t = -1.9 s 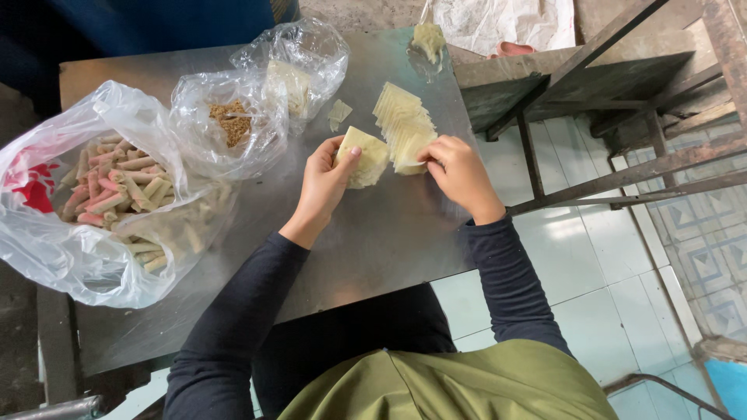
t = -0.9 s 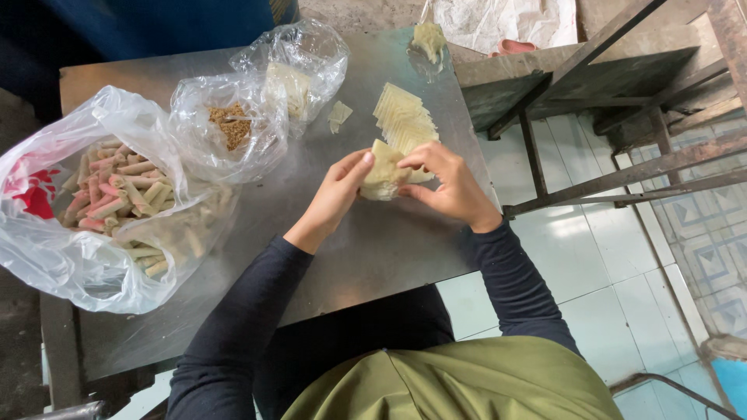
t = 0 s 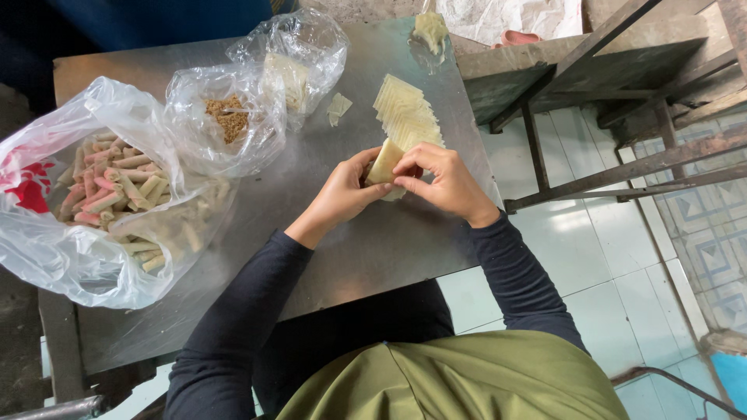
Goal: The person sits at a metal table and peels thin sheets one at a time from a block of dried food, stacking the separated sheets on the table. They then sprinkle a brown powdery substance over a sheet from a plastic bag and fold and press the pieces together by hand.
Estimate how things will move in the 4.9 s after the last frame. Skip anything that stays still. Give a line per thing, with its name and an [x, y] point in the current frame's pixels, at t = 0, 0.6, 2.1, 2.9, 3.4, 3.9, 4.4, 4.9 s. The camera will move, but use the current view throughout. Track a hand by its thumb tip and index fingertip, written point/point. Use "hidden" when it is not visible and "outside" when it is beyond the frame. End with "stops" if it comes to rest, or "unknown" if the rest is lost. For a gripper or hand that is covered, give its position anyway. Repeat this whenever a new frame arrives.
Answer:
block of thin pale yellow sheets: [384, 167] [384, 172] [356, 139] [387, 175] [381, 180] [364, 157] [365, 169] [369, 166]
thin pale sheet: [390, 157] [386, 158] [415, 158] hidden hidden hidden hidden hidden
torn strip of pale sheet: hidden hidden hidden [405, 165] [381, 156] [321, 136] stops
thin pale sheet: hidden hidden hidden hidden hidden hidden [366, 152] [443, 123]
left hand: [392, 187]/[391, 149] [392, 177]/[387, 150] [354, 142]/[346, 120] [392, 191]/[392, 151] [392, 191]/[388, 156] [370, 174]/[365, 137] [373, 167]/[371, 145] [363, 158]/[366, 146]
right hand: [399, 182]/[399, 172] [398, 172]/[397, 169] [434, 167]/[427, 161] [417, 158]/[416, 153] [383, 147]/[380, 143] [349, 130]/[339, 105] [381, 170]/[380, 162] [452, 124]/[447, 117]

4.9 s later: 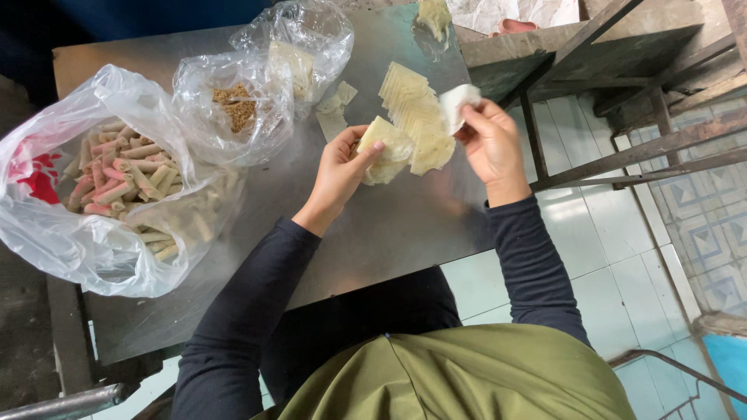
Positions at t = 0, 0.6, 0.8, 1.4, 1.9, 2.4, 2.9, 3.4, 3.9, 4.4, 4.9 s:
block of thin pale yellow sheets: [385, 150] [385, 144] [388, 144] [403, 160] [397, 167] [397, 166] [398, 165] [392, 167] [383, 147] stops
thin pale sheet: [459, 107] [436, 153] [436, 152] hidden hidden hidden hidden hidden hidden hidden hidden
thin pale sheet: hidden hidden hidden hidden [405, 149] [405, 148] [404, 148] [400, 147] [475, 121] [436, 158] [437, 157]
left hand: [381, 143]/[381, 131] [380, 137]/[379, 125] [381, 138]/[380, 125] [400, 165]/[406, 138] [406, 167]/[406, 143] [405, 166]/[404, 142] [408, 172]/[406, 142] [395, 158]/[399, 142] [371, 136]/[378, 127] [369, 134]/[375, 125] [376, 138]/[381, 128]
right hand: [467, 107]/[462, 101] [454, 169]/[440, 160] [452, 169]/[437, 161] [415, 162]/[412, 150] [417, 159]/[410, 155] [416, 163]/[408, 156] [417, 161]/[413, 154] [408, 166]/[409, 154] [480, 123]/[478, 119] [448, 171]/[437, 167] [449, 172]/[437, 166]

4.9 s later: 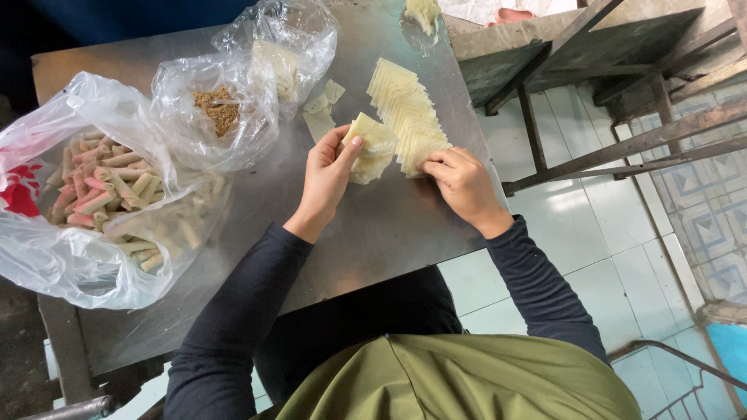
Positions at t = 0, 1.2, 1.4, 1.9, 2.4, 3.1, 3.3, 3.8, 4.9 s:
block of thin pale yellow sheets: [370, 148] [368, 148] [370, 148] [376, 153] [382, 170] [381, 171] [383, 166] [372, 155] [389, 182]
thin pale sheet: hidden hidden hidden hidden hidden [404, 151] [455, 127] [428, 163] hidden
left hand: [358, 139]/[364, 129] [359, 147]/[362, 128] [360, 148]/[363, 129] [366, 154]/[370, 132] [390, 178]/[390, 147] [387, 168]/[389, 150] [379, 161]/[383, 147] [368, 148]/[369, 132] [393, 187]/[395, 161]
right hand: [435, 172]/[422, 166] [444, 161]/[434, 156] [442, 170]/[430, 165] [442, 175]/[429, 169] [399, 175]/[400, 161] [422, 153]/[418, 151] [469, 128]/[467, 125] [446, 179]/[432, 172] [417, 165]/[412, 158]

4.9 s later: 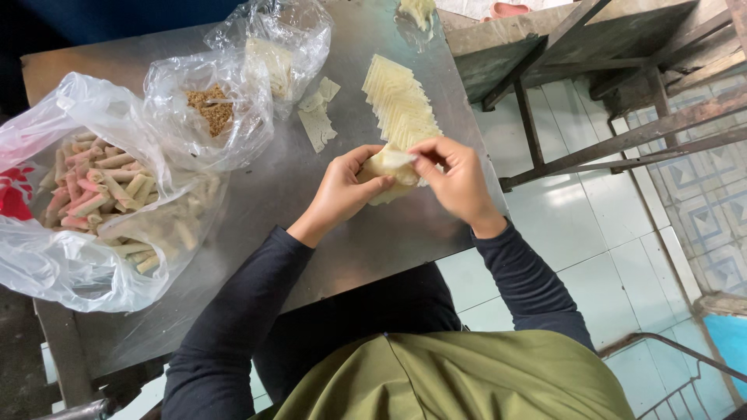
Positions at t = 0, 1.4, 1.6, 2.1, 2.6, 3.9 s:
block of thin pale yellow sheets: [386, 175] [375, 155] [384, 163] [385, 166] [381, 161] [311, 105]
thin pale sheet: [399, 157] [426, 165] hidden hidden hidden hidden
thin pale sheet: hidden hidden [399, 156] [427, 145] [430, 172] hidden
clear plastic bag of pale sheets: [275, 49] [275, 49] [275, 49] [275, 49] [275, 49] [259, 45]
left hand: [391, 180]/[392, 154] [376, 155]/[375, 135] [387, 169]/[387, 143] [385, 167]/[391, 147] [381, 161]/[383, 142] [247, 52]/outside
right hand: [414, 157]/[409, 150] [424, 190]/[431, 168] [415, 180]/[420, 158] [448, 135]/[438, 130] [450, 185]/[438, 178] [285, 90]/[280, 90]

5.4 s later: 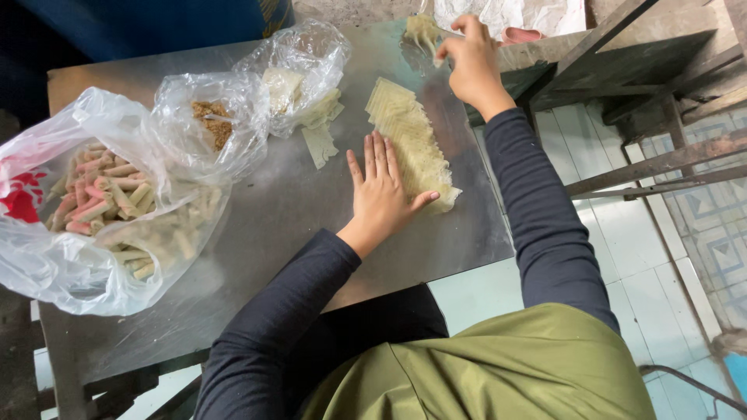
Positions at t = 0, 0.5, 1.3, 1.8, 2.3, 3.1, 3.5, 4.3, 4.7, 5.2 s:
left hand: [437, 195]/[383, 140] [436, 202]/[386, 138] [440, 209]/[385, 139] [445, 211]/[391, 138] [422, 210]/[396, 141] [434, 212]/[389, 142] [441, 207]/[385, 131] [442, 211]/[385, 134] [443, 211]/[386, 136] [428, 183]/[389, 136]
right hand: [451, 48]/[425, 40] [462, 170]/[437, 176] [486, 165]/[435, 157] [471, 166]/[461, 137] [462, 193]/[461, 168] [458, 191]/[451, 165] [456, 189]/[421, 186] [453, 165]/[416, 180] [446, 135]/[405, 160] [434, 143]/[401, 134]

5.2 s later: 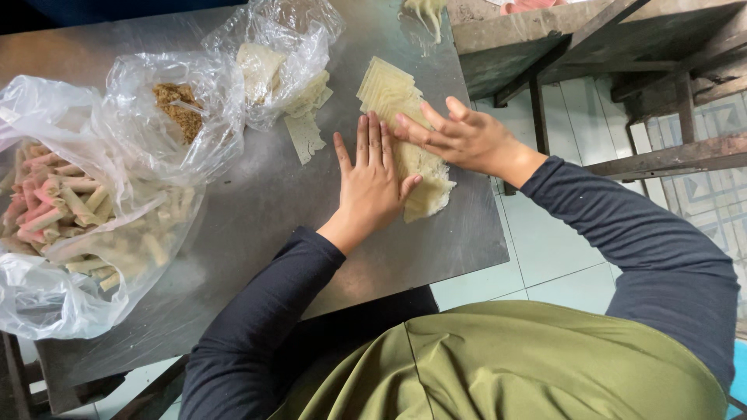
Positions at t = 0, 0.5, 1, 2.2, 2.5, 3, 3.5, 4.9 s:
left hand: [420, 176]/[381, 124] [432, 195]/[382, 124] [433, 201]/[381, 125] [423, 172]/[372, 108] stops
right hand: [428, 135]/[393, 126] [440, 145]/[397, 120] [449, 117]/[406, 106] [436, 65]/[386, 65] [463, 22]/outside [451, 65]/[423, 62] [432, 100]/[390, 91] [410, 73]/[365, 57]

